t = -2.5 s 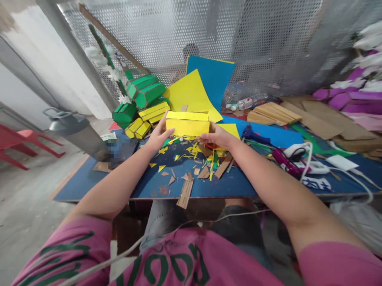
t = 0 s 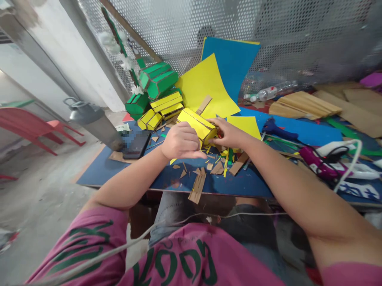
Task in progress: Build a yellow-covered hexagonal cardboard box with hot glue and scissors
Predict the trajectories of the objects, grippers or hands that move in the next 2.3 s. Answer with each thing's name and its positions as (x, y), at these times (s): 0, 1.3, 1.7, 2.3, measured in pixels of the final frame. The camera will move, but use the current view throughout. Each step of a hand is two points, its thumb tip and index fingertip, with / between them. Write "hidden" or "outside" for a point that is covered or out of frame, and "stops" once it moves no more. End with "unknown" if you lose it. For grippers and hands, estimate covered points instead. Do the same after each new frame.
gray shaker bottle: (97, 125) hidden (105, 108) (166, 109)

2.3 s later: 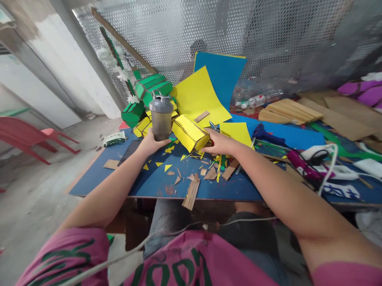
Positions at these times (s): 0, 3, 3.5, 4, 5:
gray shaker bottle: (161, 118) hidden (114, 119) stops
right hand: (201, 151)/(197, 130) (202, 153)/(198, 130) (198, 146)/(198, 129) (202, 130)/(199, 120) (199, 138)/(197, 123)

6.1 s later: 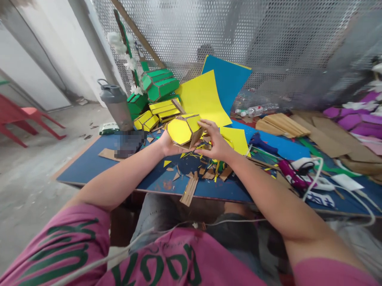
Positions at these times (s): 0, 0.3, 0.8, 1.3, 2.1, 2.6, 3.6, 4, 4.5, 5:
yellow-covered cardboard box: (186, 131) (187, 132) (191, 131) (197, 129) (201, 120) (196, 121) stops
right hand: (194, 151)/(196, 121) (196, 147)/(199, 119) (199, 142)/(207, 114) (206, 139)/(209, 113) (205, 133)/(206, 119) (195, 144)/(204, 117) (198, 142)/(214, 109) (198, 142)/(213, 109) (199, 141)/(212, 110) (199, 139)/(209, 112)

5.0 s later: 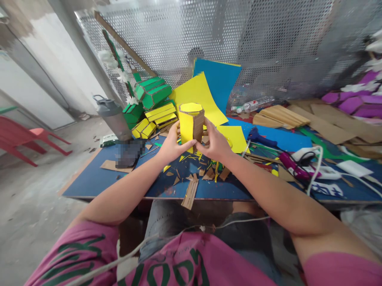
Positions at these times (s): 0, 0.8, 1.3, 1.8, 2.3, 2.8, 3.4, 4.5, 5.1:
yellow-covered cardboard box: (192, 126) (182, 125) (191, 130) (192, 127) (194, 130) (194, 127) (191, 127) stops
left hand: (195, 141)/(185, 121) (181, 126)/(183, 125) (192, 141)/(184, 124) (193, 145)/(184, 122) (195, 150)/(185, 121) (193, 148)/(181, 119) (192, 147)/(179, 118) (187, 137)/(182, 115) (182, 129)/(184, 117)
right hand: (195, 142)/(201, 114) (217, 130)/(218, 132) (211, 144)/(212, 140) (208, 133)/(208, 129) (216, 119)/(217, 115) (208, 126)/(211, 124) (200, 139)/(201, 134) (197, 143)/(197, 137) (198, 146)/(194, 139)

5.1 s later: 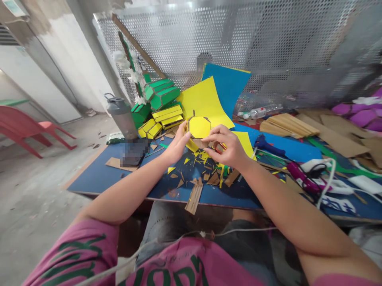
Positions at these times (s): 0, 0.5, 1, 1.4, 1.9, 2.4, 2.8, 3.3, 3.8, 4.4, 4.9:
right hand: (205, 150)/(202, 143) (204, 151)/(200, 145) (203, 146)/(198, 140) (203, 144)/(198, 139) (205, 147)/(200, 142) (207, 144)/(200, 139) (207, 144)/(201, 140) (207, 143)/(203, 139) (210, 140)/(207, 138) (209, 147)/(206, 144) (213, 143)/(210, 142)

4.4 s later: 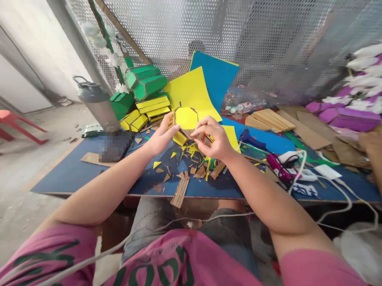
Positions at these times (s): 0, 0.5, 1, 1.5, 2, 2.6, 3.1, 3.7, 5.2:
yellow-covered cardboard box: (186, 124) (186, 123) (183, 123) (185, 121) (180, 130) (179, 129) (181, 124) (177, 123) (176, 123)
left hand: (181, 125)/(180, 112) (181, 125)/(180, 112) (176, 122)/(177, 113) (189, 145)/(177, 109) (182, 130)/(177, 115) (168, 115)/(181, 123) (180, 123)/(180, 118) (178, 123)/(174, 112) (178, 126)/(175, 111)
right hand: (196, 140)/(193, 137) (200, 135)/(197, 135) (197, 134)/(201, 139) (191, 140)/(192, 140) (191, 140)/(191, 133) (186, 151)/(184, 133) (191, 142)/(189, 131) (192, 144)/(186, 133) (191, 146)/(183, 137)

